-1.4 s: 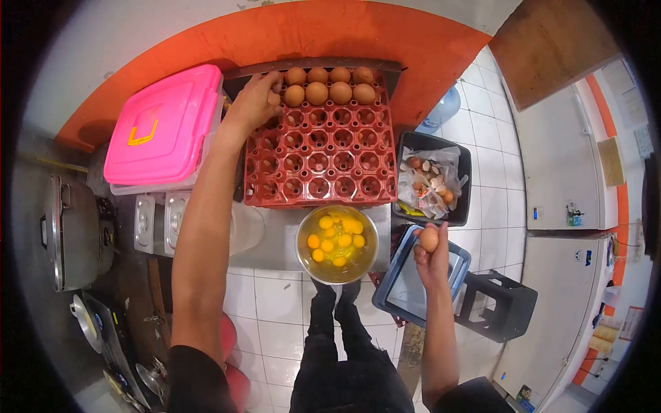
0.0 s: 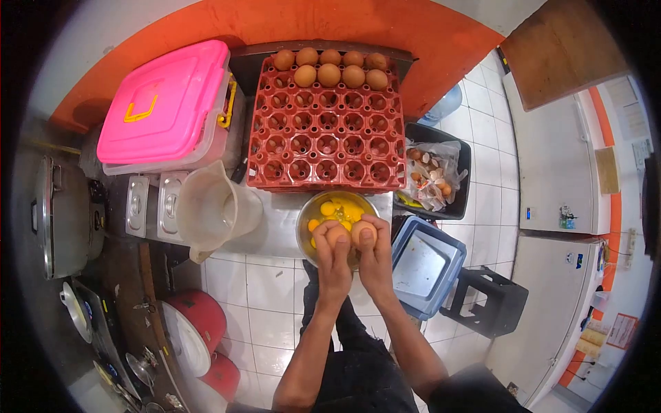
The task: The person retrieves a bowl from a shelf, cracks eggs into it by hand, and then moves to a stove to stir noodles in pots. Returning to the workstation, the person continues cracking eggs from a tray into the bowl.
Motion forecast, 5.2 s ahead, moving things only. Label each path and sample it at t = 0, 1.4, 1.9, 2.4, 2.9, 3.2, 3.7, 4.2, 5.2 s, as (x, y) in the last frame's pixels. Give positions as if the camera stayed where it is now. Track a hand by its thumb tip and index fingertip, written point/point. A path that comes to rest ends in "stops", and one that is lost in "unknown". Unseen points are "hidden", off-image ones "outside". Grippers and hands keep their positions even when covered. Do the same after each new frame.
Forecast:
brown egg: (362, 234) (344, 242) (343, 237) (339, 231) (369, 221) (439, 193) hidden hidden hidden
brown egg: (337, 236) (323, 250) (319, 246) (314, 240) (340, 236) (338, 252) (313, 247) (336, 245) (333, 242)
brown egg: (377, 80) (377, 80) (377, 80) (377, 80) (377, 80) (377, 80) (382, 75) (376, 80) (366, 235)
left hand: (339, 237)/(335, 224) (342, 251)/(335, 235) (338, 248)/(335, 225) (325, 241)/(333, 220) (360, 241)/(359, 220) (356, 251)/(354, 238) (305, 236)/(311, 228) (331, 236)/(334, 228) (328, 233)/(332, 226)
right hand: (370, 228)/(370, 218) (351, 248)/(349, 228) (352, 247)/(344, 220) (353, 243)/(341, 216) (377, 230)/(373, 201) (446, 173)/(458, 157) (384, 91)/(389, 66) (377, 95)/(374, 60) (356, 242)/(367, 220)

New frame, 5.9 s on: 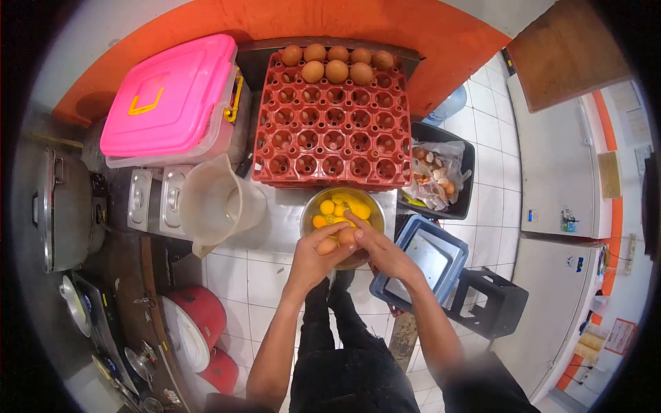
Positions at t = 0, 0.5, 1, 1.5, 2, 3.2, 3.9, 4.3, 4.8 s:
brown egg: (326, 246) (323, 248) (324, 244) (324, 242) (325, 238) (333, 231) (368, 256) (337, 241) (334, 235)
brown egg: (348, 236) (347, 237) (345, 237) (346, 236) (347, 230) (358, 218) hidden hidden hidden
brown egg: (383, 60) (383, 60) (383, 60) (383, 60) (383, 60) (383, 60) (394, 59) (389, 100) (380, 161)
left hand: (351, 245)/(346, 225) (344, 246)/(340, 228) (342, 247)/(339, 231) (344, 245)/(338, 232) (346, 240)/(338, 221) (357, 230)/(346, 215) (381, 256)/(379, 246) (347, 237)/(350, 227) (353, 215)/(355, 212)
right hand: (355, 235)/(348, 219) (352, 247)/(349, 225) (353, 244)/(348, 225) (353, 239)/(349, 223) (354, 236)/(351, 215) (376, 219)/(370, 207) (394, 73)/(392, 54) (385, 59)/(387, 43) (375, 219)/(382, 203)

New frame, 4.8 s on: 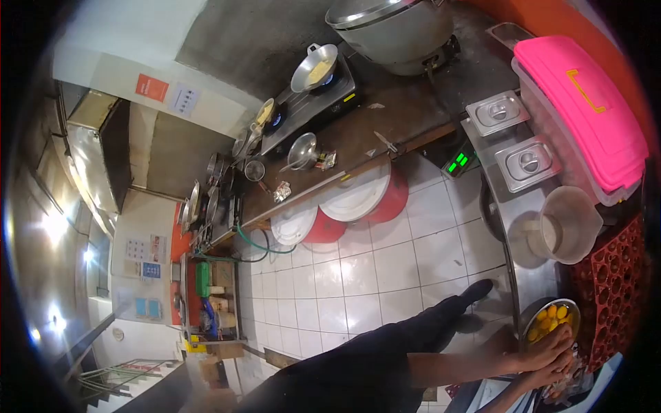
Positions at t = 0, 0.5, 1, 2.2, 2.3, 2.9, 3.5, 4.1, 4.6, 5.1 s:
brown egg: (609, 344) (571, 358) (569, 355) (562, 364) (560, 363) (565, 368) hidden (565, 410) (572, 381) (569, 363)
brown egg: hidden hidden hidden hidden hidden hidden hidden (606, 324) (555, 345) (551, 338)
left hand: (571, 345)/(571, 344) (568, 334)/(568, 330) (566, 338)/(566, 334) (559, 349)/(558, 341) (555, 351)/(558, 336) (553, 345)/(571, 337) unknown
right hand: (556, 355)/(565, 352) (572, 358)/(576, 354) (568, 357)/(573, 352) (553, 356)/(562, 344) (552, 354)/(561, 343) (558, 359)/(572, 347) unknown

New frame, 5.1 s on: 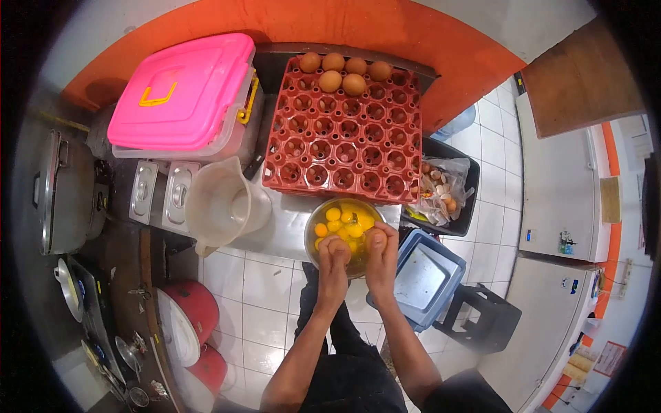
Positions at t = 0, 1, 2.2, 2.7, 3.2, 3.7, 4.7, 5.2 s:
brown egg: (376, 239) (378, 253) (374, 250) (454, 233) (444, 223) (389, 238) (385, 251) (376, 250)
brown egg: (338, 251) (352, 258) (346, 245) (457, 205) hidden hidden hidden hidden
brown egg: (353, 85) (353, 85) (353, 85) (353, 85) (346, 163) (338, 245) (349, 247) (349, 245)
left hand: (340, 245)/(339, 239) (346, 244)/(353, 248) (337, 256)/(341, 236) (432, 208)/(438, 197) (358, 85)/(370, 70) (336, 239)/(339, 228) (342, 237)/(350, 234) (353, 256)/(344, 237)
right hand: (366, 238)/(368, 228) (364, 264)/(355, 246) (361, 252)/(358, 232) (467, 211)/(456, 204) (442, 213)/(440, 214) (398, 232)/(387, 223) (370, 252)/(368, 233) (361, 253)/(361, 234)

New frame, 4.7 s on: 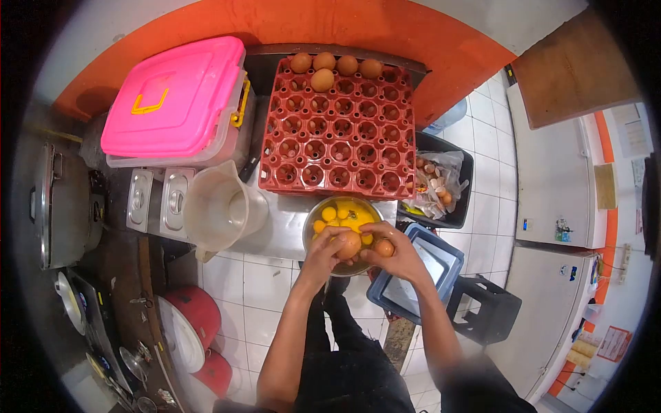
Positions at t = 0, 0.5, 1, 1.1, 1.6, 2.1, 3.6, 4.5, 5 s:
brown egg: (383, 247) (375, 246) (394, 240) (406, 238) (447, 233) (386, 243) (378, 246) (385, 245) (458, 215)
brown egg: (348, 245) (348, 242) (361, 231) (387, 226) hidden hidden hidden hidden hidden
brown egg: (322, 81) (322, 81) (322, 81) (322, 81) (326, 86) (335, 255) (354, 246) (354, 231) (445, 194)
left hand: (340, 235)/(348, 232) (352, 253)/(342, 235) (354, 244)/(349, 220) (389, 240)/(382, 215) (337, 82)/(327, 60) (317, 238)/(333, 229) (351, 236)/(354, 235) (338, 240)/(342, 226) (384, 121)/(390, 102)
right hand: (369, 249)/(366, 230) (360, 250)/(359, 231) (380, 234)/(379, 219) (405, 223)/(401, 212) (460, 213)/(460, 211) (383, 240)/(386, 227) (364, 252)/(362, 232) (371, 241)/(370, 221) (457, 199)/(452, 196)

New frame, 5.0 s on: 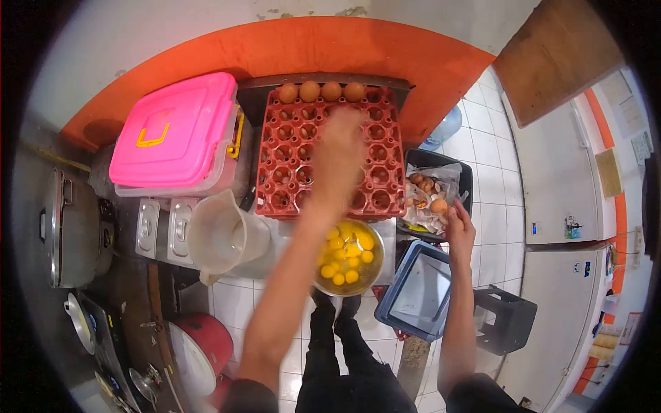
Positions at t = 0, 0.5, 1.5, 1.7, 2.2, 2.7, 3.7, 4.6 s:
brown egg: (454, 226) (404, 253) (371, 252) (368, 252) (358, 256) (347, 276) (343, 268) (428, 215)
brown egg: (354, 92) (355, 86) (339, 267) (336, 264) (332, 266) (322, 284) (326, 275) (388, 245)
left hand: (364, 141)/(367, 122) (358, 90)/(356, 74) (331, 256)/(334, 254) (327, 255)/(332, 252) (322, 257)/(323, 253) (342, 284)/(337, 271) (344, 278)/(338, 265) (408, 250)/(398, 224)
right hand: (451, 210)/(447, 208) (396, 244)/(399, 246) (360, 252)/(363, 240) (363, 250)/(365, 240) (358, 253)/(358, 245) (349, 284)/(344, 266) (349, 277)/(347, 259) (440, 207)/(442, 195)

